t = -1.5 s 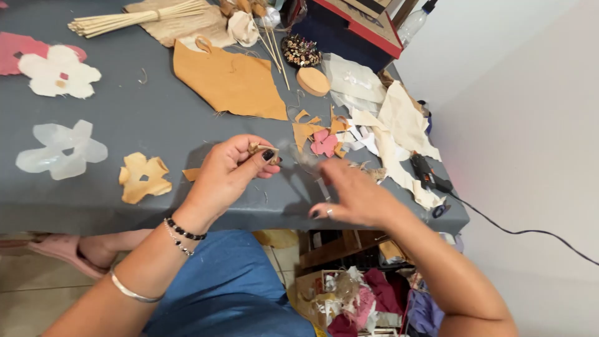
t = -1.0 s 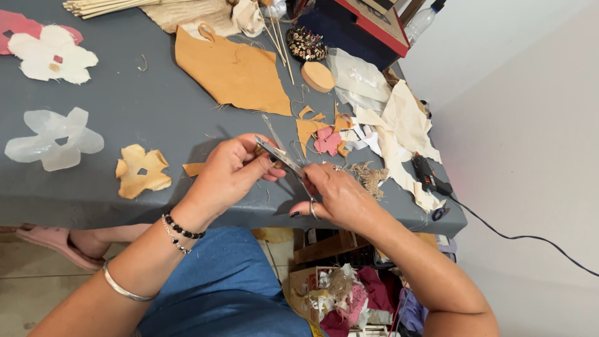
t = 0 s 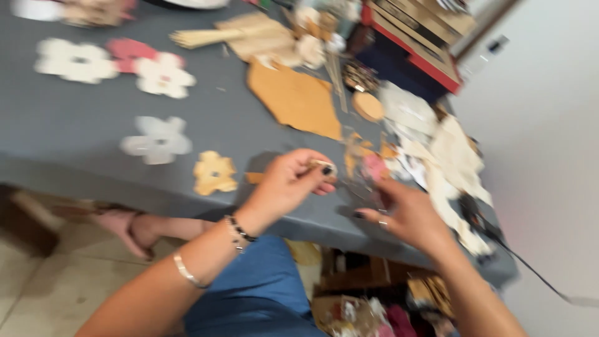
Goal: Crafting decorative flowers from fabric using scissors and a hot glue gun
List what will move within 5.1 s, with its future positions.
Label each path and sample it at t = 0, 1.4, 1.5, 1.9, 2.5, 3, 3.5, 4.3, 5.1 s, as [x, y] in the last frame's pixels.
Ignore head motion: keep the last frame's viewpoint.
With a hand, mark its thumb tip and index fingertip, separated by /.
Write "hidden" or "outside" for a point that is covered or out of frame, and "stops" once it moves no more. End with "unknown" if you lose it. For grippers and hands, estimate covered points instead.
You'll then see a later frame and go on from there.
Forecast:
tan fabric flower cutout: [323, 168] [279, 180] [280, 179] [290, 210] [285, 251] [249, 201] [224, 181] [224, 189] [224, 189]
white fabric flower cutout: [163, 76] [163, 76] [163, 76] [163, 76] [163, 76] [163, 76] [163, 76] [193, 52] [250, 172]
left hand: [324, 169]/[331, 163] [261, 177]/[267, 173] [261, 175]/[268, 174] [277, 207]/[275, 216] [273, 258]/[278, 264] [227, 214]/[226, 205] [171, 168]/[168, 151] [171, 36]/[170, 50] [227, 171]/[234, 165]
right hand: [361, 215]/[374, 193] [290, 185]/[295, 171] [303, 177]/[305, 167] [303, 198]/[312, 185] [295, 256]/[302, 206] [264, 189]/[265, 166] [239, 176]/[244, 151] [296, 194]/[295, 182] [270, 171]/[272, 153]

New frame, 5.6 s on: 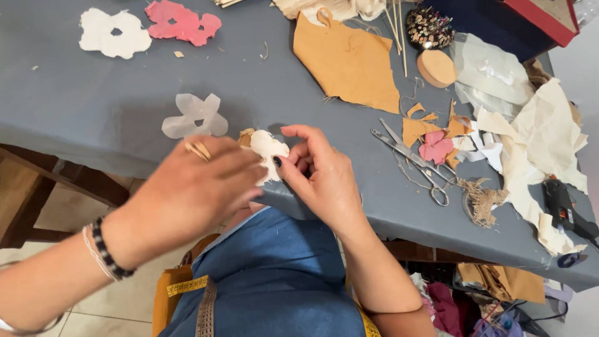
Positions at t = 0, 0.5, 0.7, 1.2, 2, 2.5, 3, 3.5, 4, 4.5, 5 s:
tan fabric flower cutout: [246, 138] [246, 138] [246, 138] [246, 138] [246, 138] [246, 138] [282, 129] [271, 177] [277, 168] [279, 173] [277, 186]
white fabric flower cutout: [268, 155] [259, 161] [259, 161] [264, 163] [262, 165] [232, 197] [226, 173] [271, 161] [271, 151] [270, 156] [273, 165]
left hand: [262, 193]/[265, 175] [237, 170]/[234, 151] [150, 89]/[159, 70] [249, 159]/[245, 148] [246, 159]/[246, 152] [204, 181]/[209, 180] [203, 174]/[208, 164] [260, 177]/[271, 157] [266, 177]/[265, 156] [259, 176]/[262, 159] [256, 180]/[259, 158]
right hand: [281, 162]/[283, 135] [341, 173]/[353, 150] [374, 178]/[384, 163] [364, 181]/[371, 165] [357, 182]/[363, 168] [287, 157]/[284, 143] [294, 136]/[306, 127] [283, 176]/[296, 146] [291, 172]/[302, 148] [329, 166]/[344, 138] [295, 186]/[317, 150]

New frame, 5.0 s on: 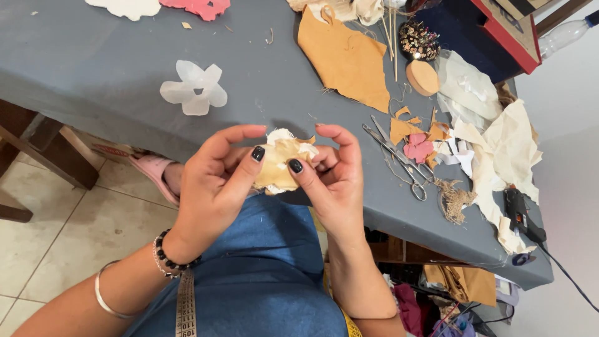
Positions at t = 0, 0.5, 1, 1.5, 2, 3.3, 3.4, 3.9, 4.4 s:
tan fabric flower cutout: [278, 164] [270, 183] [275, 191] [265, 185] [253, 185] [223, 217] [226, 220] [183, 217] [137, 213]
white fabric flower cutout: [280, 139] [265, 164] [282, 169] [267, 163] [261, 162] [231, 194] [233, 195] [197, 214] [164, 181]
left hand: [260, 154]/[265, 133] [280, 217]/[254, 128] [238, 198]/[280, 193] [252, 187]/[268, 174] [244, 193]/[265, 174] [217, 222]/[238, 204] [218, 227]/[240, 209] [180, 240]/[191, 222] [145, 225]/[156, 194]
right hand: [296, 164]/[319, 133] [285, 178]/[300, 143] [295, 176]/[308, 150] [299, 184]/[299, 178] [282, 186]/[286, 194] [257, 200]/[257, 193] [263, 197]/[259, 193] [268, 195]/[267, 186] [175, 38]/[138, 18]

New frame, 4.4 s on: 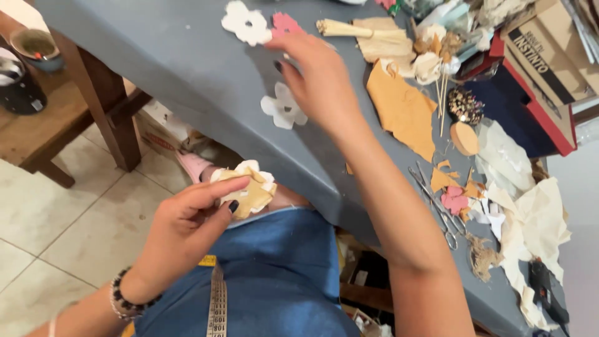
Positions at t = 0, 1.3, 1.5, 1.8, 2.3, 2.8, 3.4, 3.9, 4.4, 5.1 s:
tan fabric flower cutout: [247, 193] [302, 181] [308, 186] [309, 192] [316, 234] hidden hidden hidden hidden hidden
white fabric flower cutout: [254, 174] [289, 182] [294, 187] [296, 191] [306, 229] hidden hidden hidden hidden hidden
white fabric flower cutout: [247, 23] [308, 201] [314, 206] [315, 211] [316, 244] [319, 253] [311, 245] [308, 248] [305, 244] [313, 251]
left hand: [229, 208]/[246, 183] [296, 217]/[307, 187] [296, 223]/[313, 193] [292, 235]/[317, 199] [308, 243]/[313, 203] [310, 246]/[317, 240] [308, 229]/[309, 227] [312, 240]/[314, 237] [304, 238]/[308, 230] [312, 245]/[318, 233]
right hand: [287, 65]/[268, 47] [313, 215]/[309, 214] [321, 221]/[315, 219] [320, 228]/[313, 223] [323, 240]/[325, 226] [333, 242]/[330, 239] [322, 238]/[321, 237] [317, 241]/[323, 234] [317, 243]/[321, 227] [326, 238]/[328, 236]

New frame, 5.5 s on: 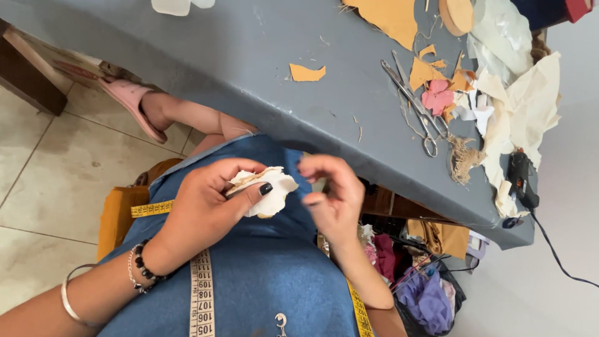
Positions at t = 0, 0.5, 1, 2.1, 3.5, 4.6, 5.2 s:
tan fabric flower cutout: hidden [273, 178] [274, 186] [275, 183] hidden [256, 168] [269, 183]
white fabric flower cutout: [265, 191] [268, 197] [273, 199] [270, 197] [267, 203] [272, 189] [274, 201]
left hand: [261, 186]/[268, 167] [267, 188]/[265, 176] [273, 191]/[277, 175] [270, 192]/[275, 182] [267, 185]/[275, 181] [279, 196]/[274, 172] [271, 191]/[275, 194]
right hand: [304, 203]/[303, 163] [287, 189]/[290, 177] [293, 190]/[299, 187] [281, 190]/[288, 186] [283, 195]/[290, 190] [291, 184]/[293, 177] [294, 186]/[296, 186]

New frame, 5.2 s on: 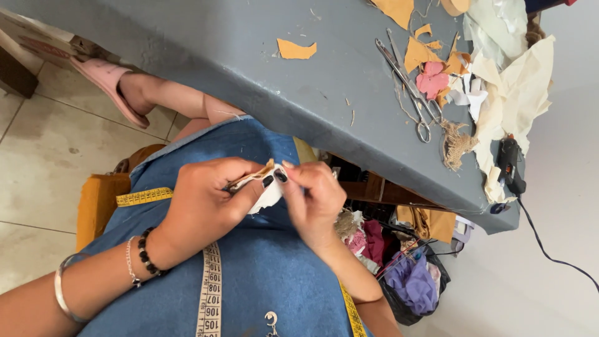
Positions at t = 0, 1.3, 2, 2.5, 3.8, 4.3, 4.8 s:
left hand: [261, 179]/[265, 183] [251, 179]/[258, 175] [252, 180]/[258, 171] [257, 181]/[257, 179] [254, 185]/[264, 176] [265, 189]/[250, 200] [256, 187]/[245, 196]
right hand: [284, 175]/[287, 174] [275, 197]/[281, 189] [285, 188]/[304, 199] [278, 202]/[289, 216] [280, 186]/[292, 185] [288, 181]/[311, 216] [318, 176]/[325, 167]

